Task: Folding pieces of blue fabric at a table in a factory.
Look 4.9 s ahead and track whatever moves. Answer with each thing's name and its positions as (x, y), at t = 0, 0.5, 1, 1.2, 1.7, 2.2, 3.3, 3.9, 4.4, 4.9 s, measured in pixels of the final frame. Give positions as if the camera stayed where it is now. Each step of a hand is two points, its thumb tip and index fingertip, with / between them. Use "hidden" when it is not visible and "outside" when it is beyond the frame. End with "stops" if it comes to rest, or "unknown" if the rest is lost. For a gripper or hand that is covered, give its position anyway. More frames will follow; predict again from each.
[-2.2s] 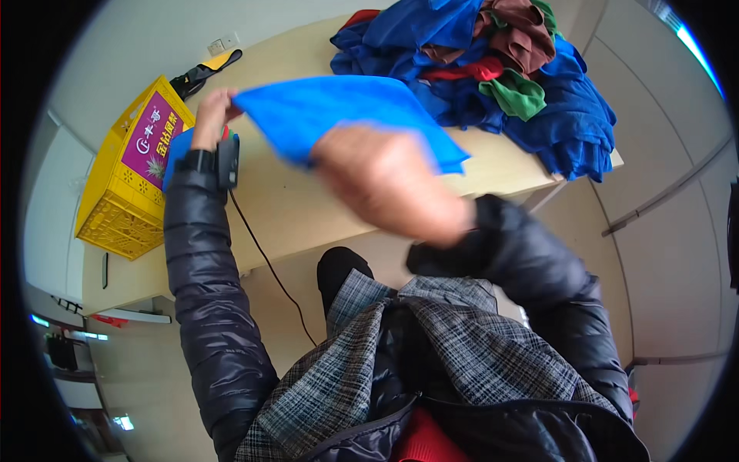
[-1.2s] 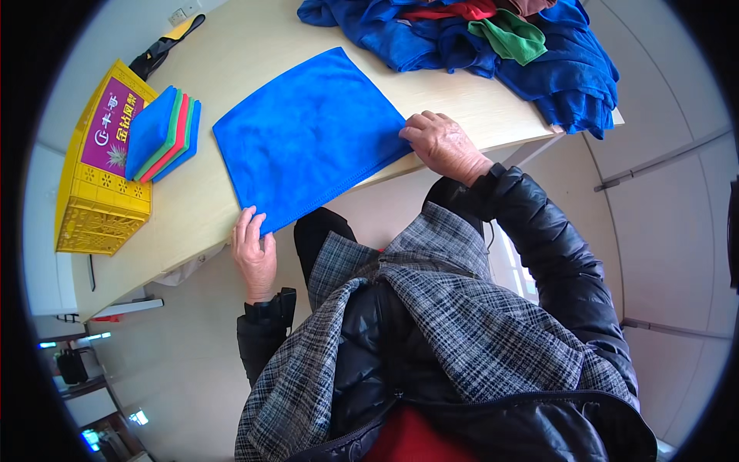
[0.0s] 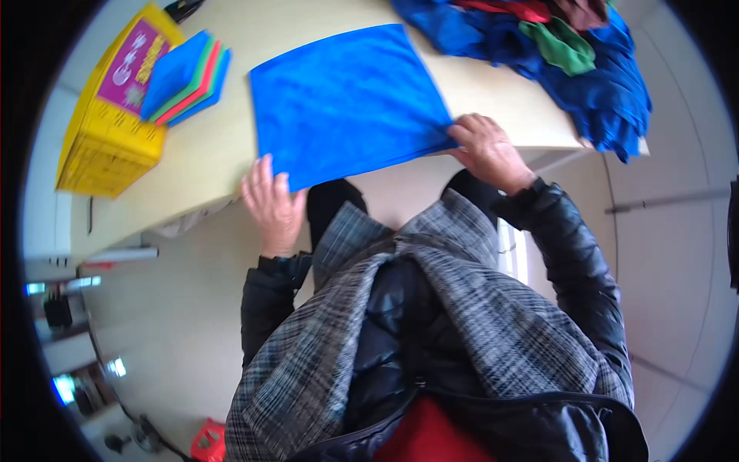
left hand: (292, 188)/(283, 173) (265, 186)/(266, 172) (264, 190)/(263, 179) (264, 189)/(262, 180) (263, 187)/(261, 179) (264, 188)/(261, 180) (287, 181)/(285, 168) (427, 149)/(430, 144) (423, 138)/(425, 136) (414, 149)/(414, 145)
right hand: (455, 152)/(453, 133) (454, 143)/(448, 135) (450, 140)/(445, 133) (449, 144)/(445, 133) (447, 143)/(446, 129) (450, 141)/(444, 130) (448, 137)/(444, 132) (441, 135)/(438, 129) (442, 134)/(437, 128) (449, 133)/(446, 125)

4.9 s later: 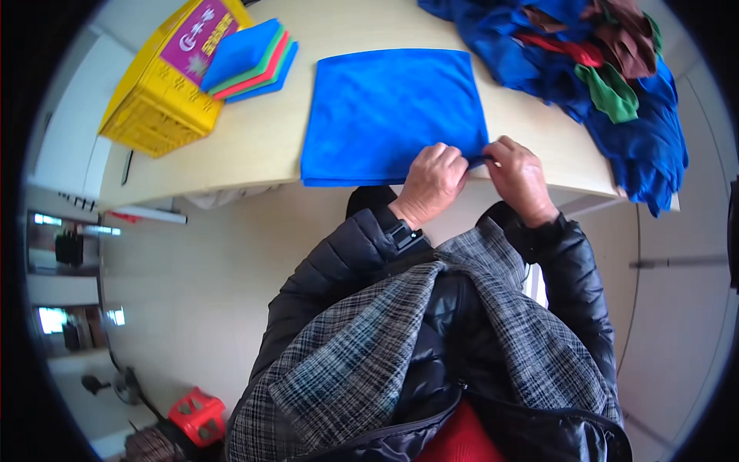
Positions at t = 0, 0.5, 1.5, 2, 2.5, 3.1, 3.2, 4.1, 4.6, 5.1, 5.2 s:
blue microfiber cloth: (393, 113) (385, 112) (377, 56) (382, 1) (396, 105) (398, 120) stops
left hand: (457, 170)/(458, 167) (330, 185)/(328, 181) (211, 33)/(206, 34) outside (300, 173)/(303, 168) (301, 192)/(300, 184) (304, 188)/(303, 179) unknown
right hand: (491, 161)/(490, 153) (497, 155)/(496, 151) outside outside (495, 161)/(492, 156) (496, 178)/(497, 174) (491, 168)/(491, 163) (431, 108)/(447, 82) (444, 83)/(462, 65) (436, 73)/(450, 56) (430, 77)/(442, 57)

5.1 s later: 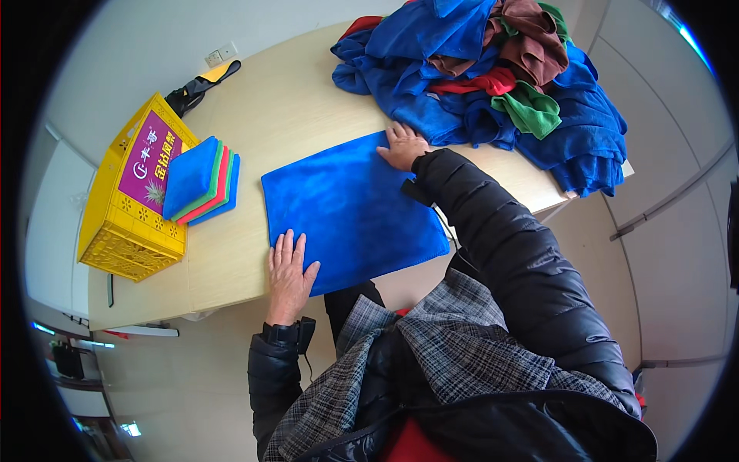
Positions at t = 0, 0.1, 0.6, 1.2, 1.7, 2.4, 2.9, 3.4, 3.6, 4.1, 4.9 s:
blue microfiber cloth: (349, 214) (349, 214) (349, 214) (349, 214) (349, 214) (349, 214) (349, 214) (349, 214) (349, 214) (348, 228) (336, 199)
left hand: (315, 264)/(301, 236) (311, 263)/(298, 234) (340, 182)/(327, 158) (321, 181)/(310, 161) (308, 193)/(293, 174) (304, 246)/(287, 225) (310, 258)/(295, 237) (285, 300)/(272, 278) (285, 291)/(277, 267) (280, 302)/(284, 288) (269, 201)/(272, 203)
right hand: (371, 153)/(379, 130) (366, 159)/(373, 134) (368, 163)/(377, 137) (329, 178)/(332, 152) (377, 170)/(382, 142) (416, 204)/(426, 175) (396, 234)/(400, 203) (455, 240)/(446, 206) (441, 240)/(421, 212) (438, 254)/(418, 236) (388, 157)/(401, 159)

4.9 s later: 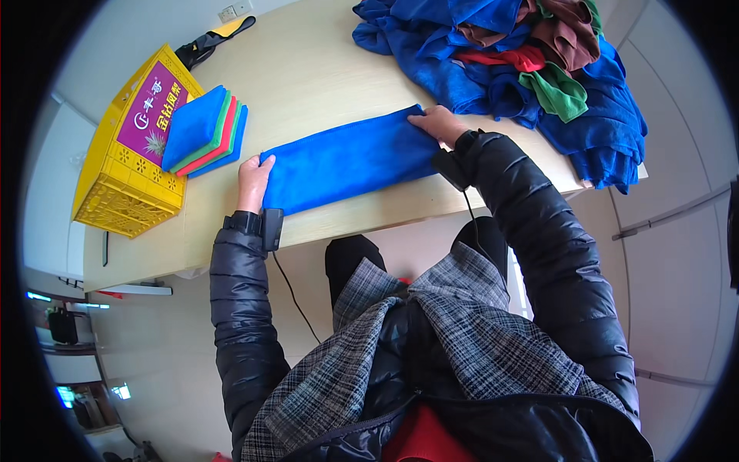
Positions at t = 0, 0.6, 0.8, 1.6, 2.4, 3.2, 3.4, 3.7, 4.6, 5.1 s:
blue microfiber cloth: (346, 158) (350, 160) (347, 170) (352, 181) (355, 181) (356, 182) (355, 185) (345, 163) (356, 185) (358, 177)
left hand: (275, 155)/(278, 157) (274, 182)/(261, 174) (271, 191)/(257, 180) (274, 213)/(262, 204) (349, 226)/(348, 211) (277, 184)/(272, 170) (277, 186)/(272, 178) (248, 158)/(244, 152) (273, 269)/(268, 260) (259, 193)/(257, 195)
right hand: (406, 119)/(418, 123) (421, 142)/(427, 151) (427, 153)/(435, 151) (439, 169)/(445, 165) (393, 217)/(383, 203) (426, 146)/(421, 132) (423, 145)/(419, 133) (428, 111)/(425, 100) (462, 222)/(456, 211) (449, 154)/(444, 146)

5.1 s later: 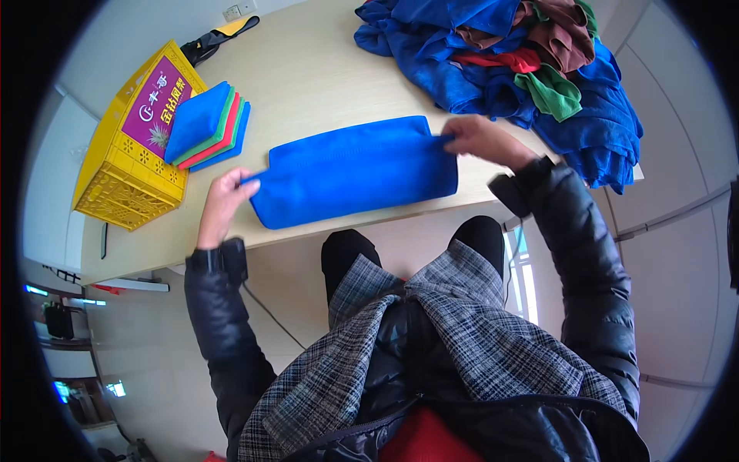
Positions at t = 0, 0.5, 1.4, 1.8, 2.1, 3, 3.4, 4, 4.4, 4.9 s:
blue microfiber cloth: (357, 171) (350, 161) (353, 169) (354, 170) (346, 133) (351, 159) (352, 174) stops
left hand: (259, 184)/(257, 186) (273, 158)/(270, 157) (279, 211)/(261, 191) (274, 211)/(259, 193) (244, 139)/(234, 127) (269, 203)/(266, 193) (271, 220)/(266, 211) (273, 207)/(261, 194) (266, 203)/(256, 191) (335, 194)/(326, 170)
right hand: (445, 149)/(441, 142) (420, 123)/(423, 119) (441, 176)/(440, 159) (445, 176)/(444, 158) (444, 101)/(441, 87) (440, 164)/(435, 155) (444, 183)/(439, 176) (435, 170)/(436, 162) (438, 173)/(439, 160) (339, 199)/(347, 166)

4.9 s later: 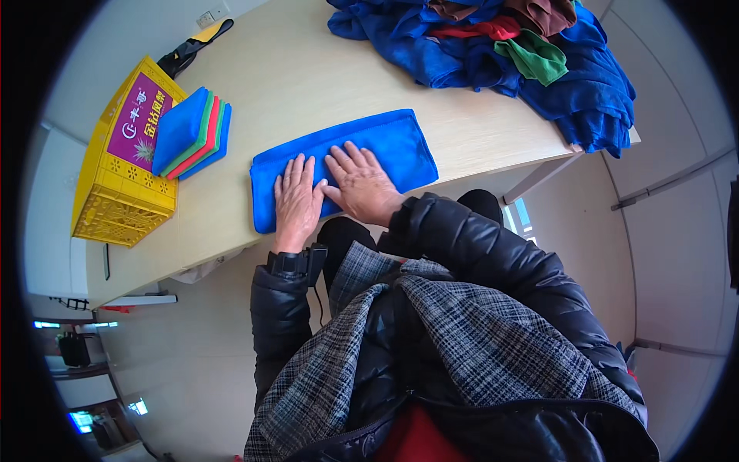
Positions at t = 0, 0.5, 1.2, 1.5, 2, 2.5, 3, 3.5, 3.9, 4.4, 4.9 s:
blue microfiber cloth: (341, 167) (341, 167) (341, 167) (341, 167) (341, 167) (341, 167) (341, 167) (341, 167) (339, 162) (329, 165) (331, 154)
left hand: (321, 183)/(310, 159) (286, 179)/(267, 160) (324, 184)/(312, 160) (300, 177)/(284, 155) (341, 184)/(325, 160) (340, 175)/(322, 155) (347, 179)/(328, 162) (288, 187)/(268, 170) (274, 187)/(253, 178) (260, 178)/(261, 167) (280, 121)/(284, 120)
right hand: (324, 186)/(330, 152) (393, 146)/(404, 116) (354, 174)/(354, 142) (353, 175)/(352, 144) (372, 167)/(370, 136) (369, 163)/(366, 136) (357, 173)/(347, 146) unknown

